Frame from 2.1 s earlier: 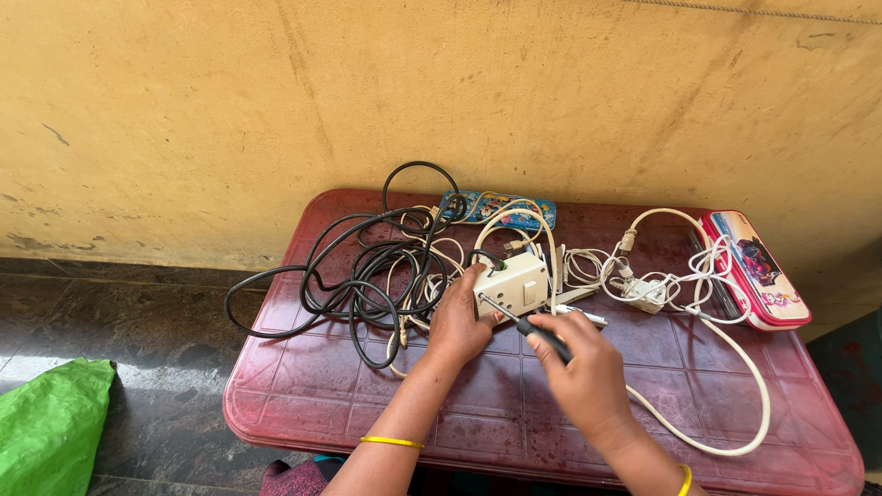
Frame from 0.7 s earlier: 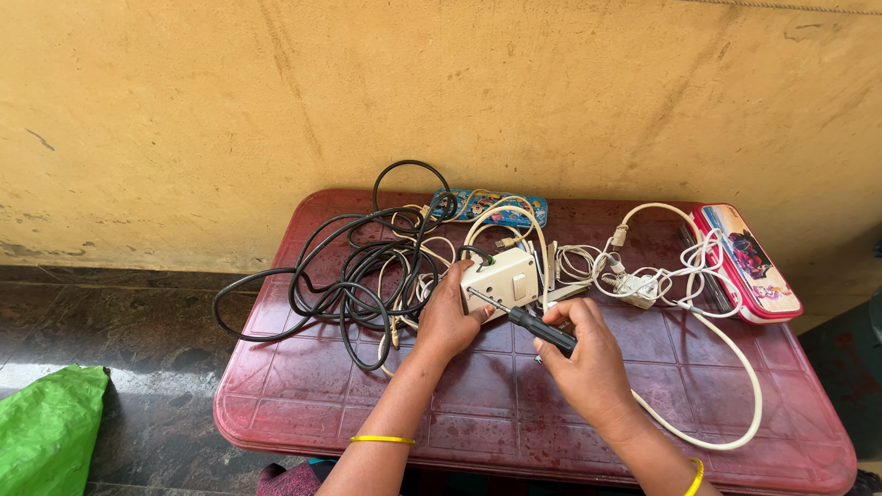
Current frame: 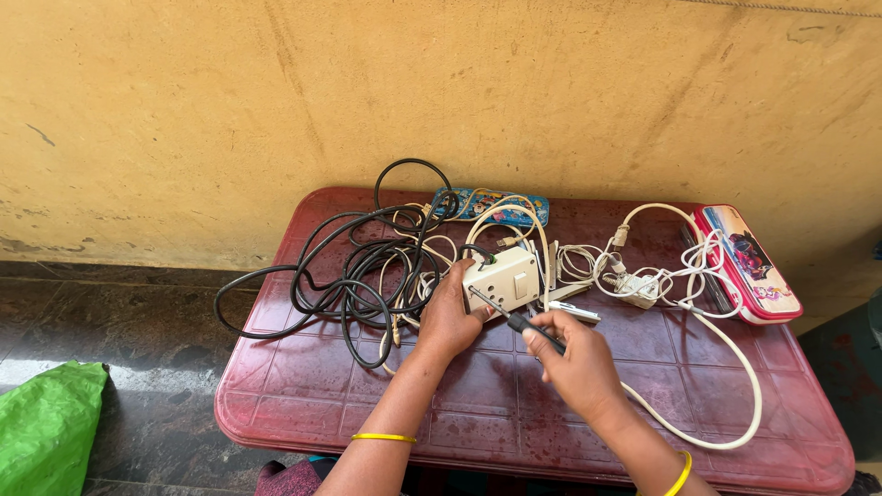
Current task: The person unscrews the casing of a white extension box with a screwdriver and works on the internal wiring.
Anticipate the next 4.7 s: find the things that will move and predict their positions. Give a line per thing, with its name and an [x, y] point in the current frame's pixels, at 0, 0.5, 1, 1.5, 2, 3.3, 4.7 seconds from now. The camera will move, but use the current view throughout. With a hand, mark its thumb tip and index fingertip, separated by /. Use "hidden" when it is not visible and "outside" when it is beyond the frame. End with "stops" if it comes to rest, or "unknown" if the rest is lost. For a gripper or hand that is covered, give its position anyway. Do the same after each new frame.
right hand: [528, 338]/[531, 331] [529, 342]/[533, 311] [525, 348]/[516, 314] [515, 354]/[509, 321] [535, 342]/[515, 339] [522, 342]/[522, 333] [546, 327]/[523, 331]

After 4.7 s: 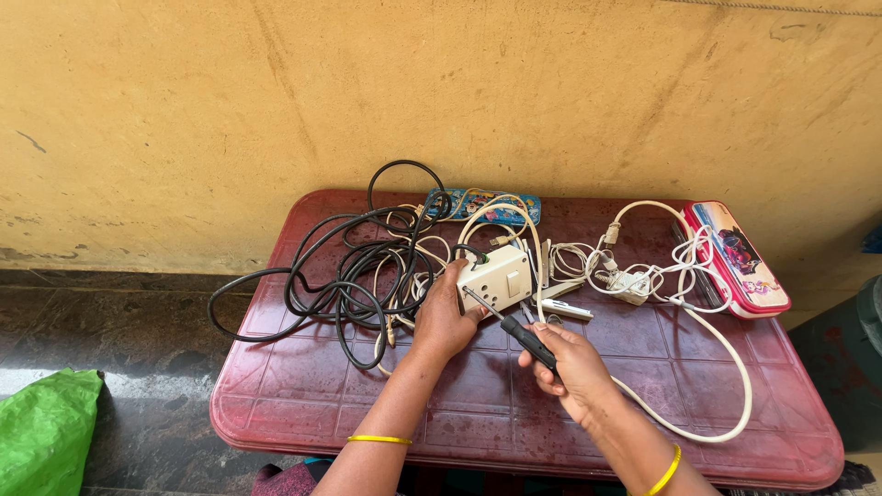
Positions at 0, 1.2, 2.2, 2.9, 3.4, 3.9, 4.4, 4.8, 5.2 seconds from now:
black-handled screwdriver: [513, 328] [521, 312] [519, 320] [509, 328] [512, 327] [507, 327] [516, 320] [518, 316] [530, 317]
left hand: [486, 310]/[463, 261] [487, 309]/[463, 260] [487, 310]/[462, 260] [487, 312]/[463, 261] [488, 311]/[464, 262] [487, 311]/[464, 261] [486, 310]/[468, 259] [486, 305]/[464, 260] [480, 289]/[460, 263]
right hand: [540, 324]/[518, 328] [560, 309]/[542, 311] [521, 340]/[517, 312] [511, 355]/[509, 315] [514, 353]/[512, 313] [510, 354]/[507, 316] [529, 337]/[520, 320] [541, 324]/[525, 314] [543, 330]/[533, 311]

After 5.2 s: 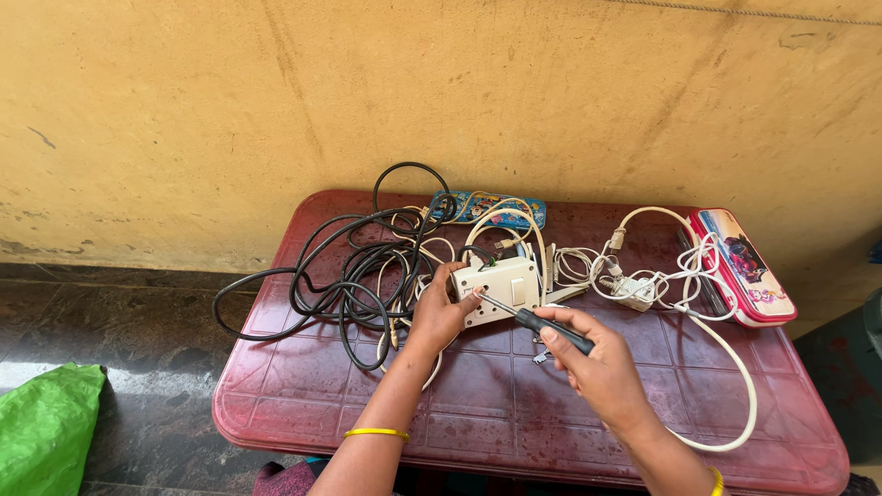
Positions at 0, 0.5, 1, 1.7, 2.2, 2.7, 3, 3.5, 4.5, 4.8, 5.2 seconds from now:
black-handled screwdriver: [533, 321] [519, 353] [511, 356] [506, 359] [501, 357] [523, 344] [501, 351] [508, 350] [515, 340] [510, 337] [511, 347]
right hand: [546, 334]/[536, 315] [524, 374]/[521, 344] [516, 379]/[514, 348] [510, 384]/[504, 347] [505, 388]/[499, 356] [533, 343]/[531, 339] [509, 378]/[506, 362] [517, 353]/[518, 341] [534, 363]/[537, 337] [529, 362]/[529, 338] [520, 371]/[538, 350]

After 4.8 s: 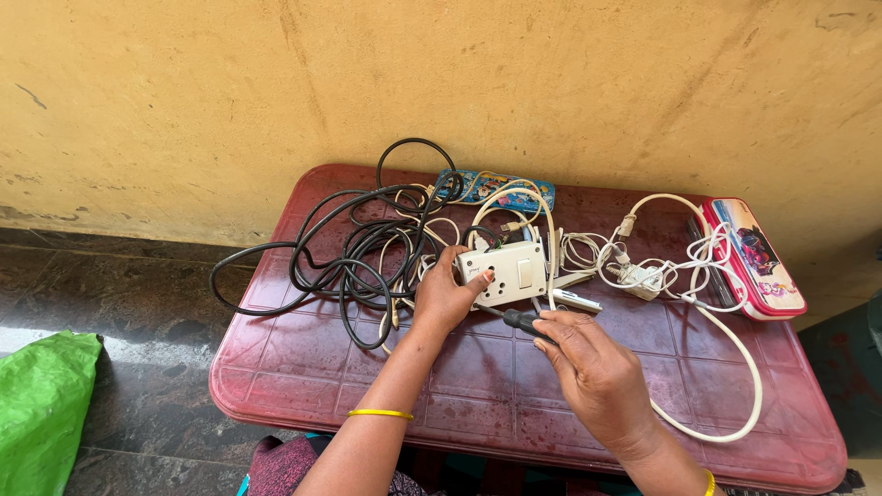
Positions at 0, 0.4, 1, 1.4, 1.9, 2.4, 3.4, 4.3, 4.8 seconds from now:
black-handled screwdriver: [521, 321] [519, 331] [508, 337] [523, 331] [516, 329] [519, 338] [519, 336] [525, 333] [510, 335]
right hand: [539, 347]/[541, 323] [527, 355]/[547, 335] [508, 359]/[512, 348] [522, 350]/[533, 330] [521, 346]/[530, 330] [529, 364]/[529, 332] [531, 362]/[521, 337] [533, 362]/[534, 326] [514, 360]/[518, 337]

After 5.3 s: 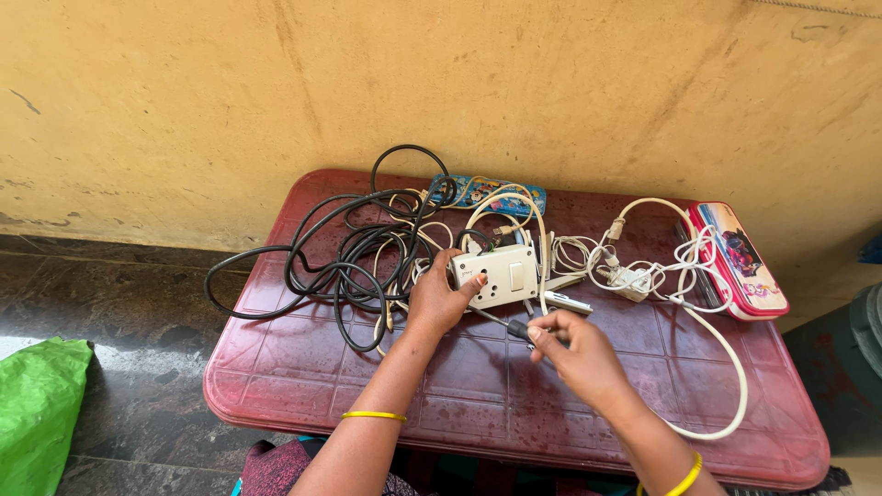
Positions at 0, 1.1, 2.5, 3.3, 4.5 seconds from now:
black-handled screwdriver: [520, 329] [520, 326] [572, 277] [577, 270] [584, 267]
right hand: [529, 332]/[527, 329] [544, 322]/[530, 323] [585, 299]/[587, 274] [592, 282]/[611, 264] [603, 277]/[611, 265]

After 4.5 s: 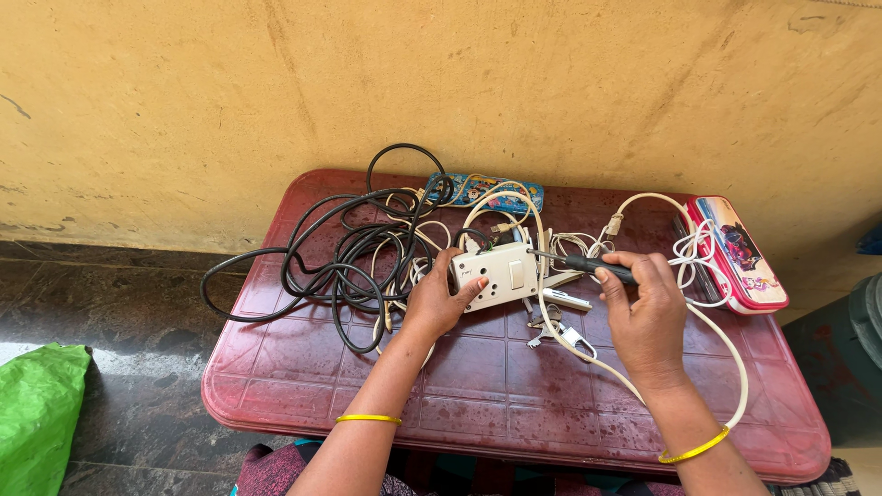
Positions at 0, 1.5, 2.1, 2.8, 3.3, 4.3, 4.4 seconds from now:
black-handled screwdriver: [582, 265] [584, 272] [583, 272] [582, 273] [574, 283] [586, 309] [587, 311]
right hand: [600, 274]/[608, 262] [595, 282]/[606, 270] [595, 282]/[603, 272] [591, 286]/[598, 269] [579, 298]/[589, 282] [593, 315]/[600, 303] [593, 316]/[600, 304]

